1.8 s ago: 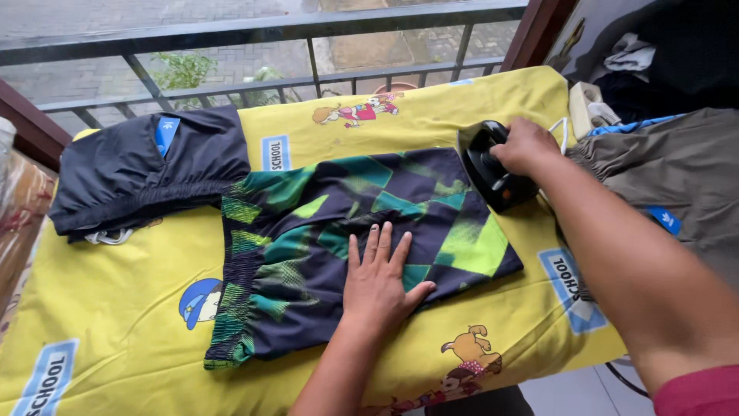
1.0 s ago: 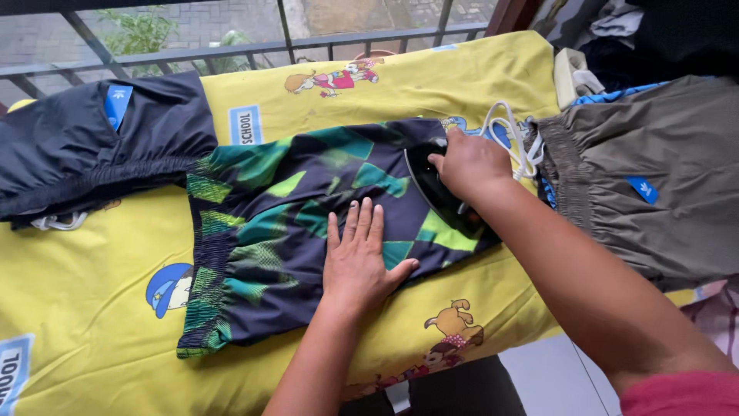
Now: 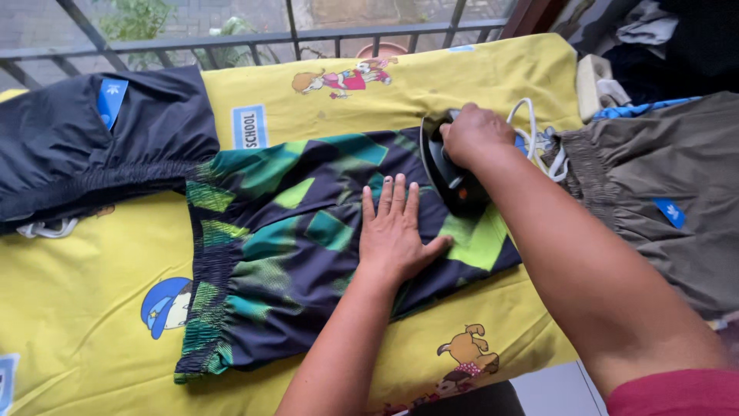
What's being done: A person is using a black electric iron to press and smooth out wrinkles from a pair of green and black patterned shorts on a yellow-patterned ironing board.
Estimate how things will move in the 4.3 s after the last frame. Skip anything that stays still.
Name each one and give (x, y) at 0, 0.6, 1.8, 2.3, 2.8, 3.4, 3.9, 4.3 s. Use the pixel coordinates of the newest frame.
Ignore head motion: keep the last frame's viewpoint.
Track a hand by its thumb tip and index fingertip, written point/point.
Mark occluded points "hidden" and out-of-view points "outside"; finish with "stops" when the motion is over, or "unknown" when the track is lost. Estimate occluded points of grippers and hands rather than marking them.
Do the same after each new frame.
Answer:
black electric iron: (456, 164) (480, 250) (337, 305) (279, 327) (295, 307) (289, 293) (482, 248) (449, 203)
left hand: (449, 242)/(413, 187) (419, 242)/(407, 198) (237, 299)/(209, 262) (109, 346)/(120, 288) (215, 319)/(180, 273) (223, 322)/(199, 263) (239, 307)/(222, 263) (416, 268)/(382, 207)
right hand: (440, 121)/(472, 119) (456, 231)/(475, 213) (327, 316)/(329, 283) (270, 339)/(271, 302) (276, 302)/(304, 271) (252, 286)/(272, 255) (456, 227)/(492, 219) (430, 177)/(457, 161)

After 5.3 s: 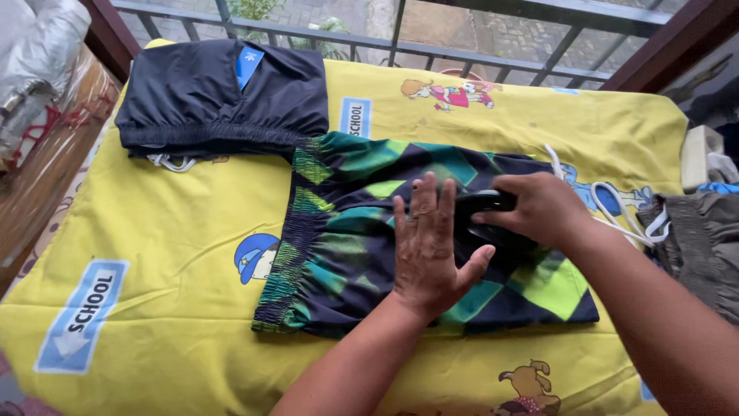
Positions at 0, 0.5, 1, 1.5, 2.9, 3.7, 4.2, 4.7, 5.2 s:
black electric iron: (491, 222) (419, 184) (382, 175) (412, 173) (359, 173) (430, 187) (440, 184) (556, 203) (571, 263)
left hand: (493, 251)/(448, 181) (482, 237)/(408, 184) (478, 236)/(400, 182) (401, 202)/(366, 155) (351, 212)/(310, 163) (369, 219)/(344, 188) (415, 232)/(390, 188) stops
right hand: (476, 220)/(493, 202) (397, 182)/(408, 155) (362, 170)/(370, 147) (389, 168)/(405, 151) (335, 166)/(358, 144) (400, 177)/(420, 162) (415, 162)/(439, 154) (541, 171)/(573, 177) (567, 225)/(596, 231)

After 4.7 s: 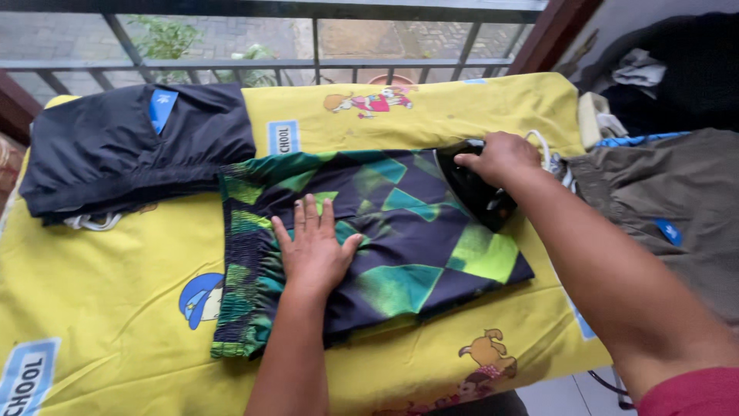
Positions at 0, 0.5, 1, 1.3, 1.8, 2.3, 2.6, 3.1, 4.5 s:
black electric iron: (479, 183) (502, 233) (506, 254) (533, 246) (541, 232) (508, 249) (480, 237) (486, 230) (402, 296)
left hand: (359, 239)/(326, 204) (358, 238)/(326, 204) (475, 298)/(468, 268) (480, 293)/(479, 290) (442, 235)/(443, 233) (434, 261)/(448, 233) (465, 304)/(454, 266) (466, 305)/(451, 264) (326, 345)/(281, 333)
right hand: (459, 157)/(489, 157) (490, 201)/(517, 200) (490, 226)/(513, 220) (526, 210)/(550, 214) (531, 196)/(553, 200) (495, 215)/(510, 213) (465, 191)/(486, 186) (463, 199)/(483, 192) (385, 306)/(388, 276)

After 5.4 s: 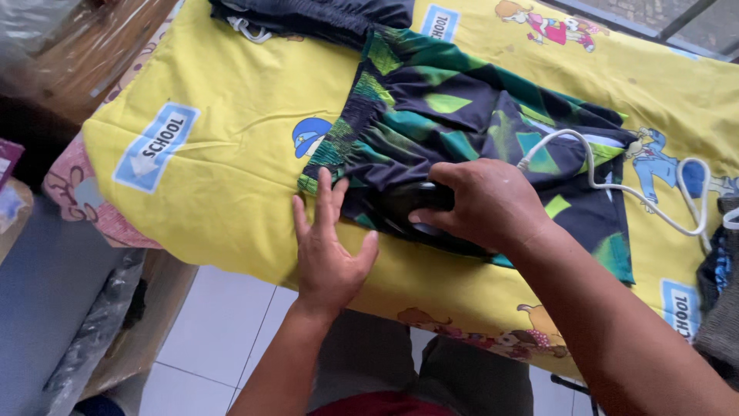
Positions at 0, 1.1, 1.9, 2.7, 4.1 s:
black electric iron: (433, 214) (573, 249) (612, 185) (618, 226) (594, 166)
green and black patterned shorts: (468, 156) (468, 156) (468, 156) (458, 158) (482, 174)
left hand: (377, 236)/(324, 167) (536, 288)/(530, 218) (530, 296)/(518, 234) (504, 141)/(481, 88) (484, 166)/(463, 159)
right hand: (422, 220)/(439, 192) (545, 242)/(567, 225) (603, 145)/(638, 147) (631, 174)/(627, 195) (586, 128)/(605, 136)

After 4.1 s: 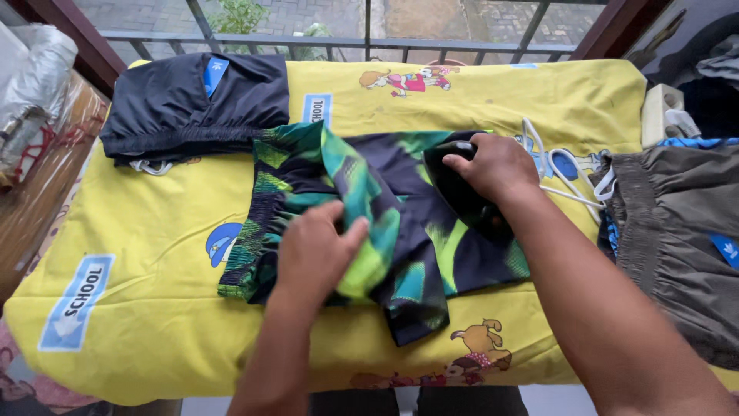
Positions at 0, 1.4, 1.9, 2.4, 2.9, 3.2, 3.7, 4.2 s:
black electric iron: (471, 185) (439, 171) (429, 174) (419, 169) (399, 164) (379, 153) (370, 152) (380, 154)
left hand: (363, 224)/(350, 221) (316, 133)/(316, 136) (307, 150)/(306, 155) (299, 148)/(298, 151) (318, 162)/(309, 147) (306, 180)/(292, 172) (281, 159)/(277, 162) (275, 171)/(277, 164)
right hand: (448, 158)/(471, 158) (419, 156)/(438, 149) (407, 161)/(425, 152) (401, 161)/(417, 149) (379, 154)/(396, 142) (357, 141)/(380, 131) (352, 141)/(372, 132) (362, 140)/(380, 132)

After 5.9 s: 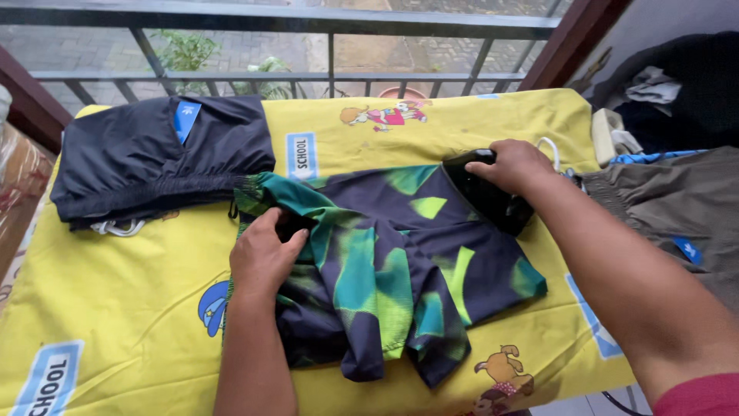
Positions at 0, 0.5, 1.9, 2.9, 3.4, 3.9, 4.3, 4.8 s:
black electric iron: (491, 188) (519, 187) (535, 189) stops
green and black patterned shorts: (383, 263) (381, 262) (377, 259) (382, 258) (349, 263) (313, 272) (318, 257) (297, 262)
left hand: (302, 233)/(286, 219) (307, 237)/(286, 218) (317, 248)/(294, 211) (467, 344)/(447, 289) (444, 322)/(405, 261) (339, 319)/(325, 300) (294, 279)/(297, 275) (255, 330)/(248, 315)
right hand: (470, 167)/(492, 164) (494, 161)/(523, 128) (511, 270)/(510, 231) (500, 270)/(508, 267) (428, 214)/(440, 174) (302, 234)/(305, 201) (348, 200)/(362, 174) (292, 230)/(310, 195)

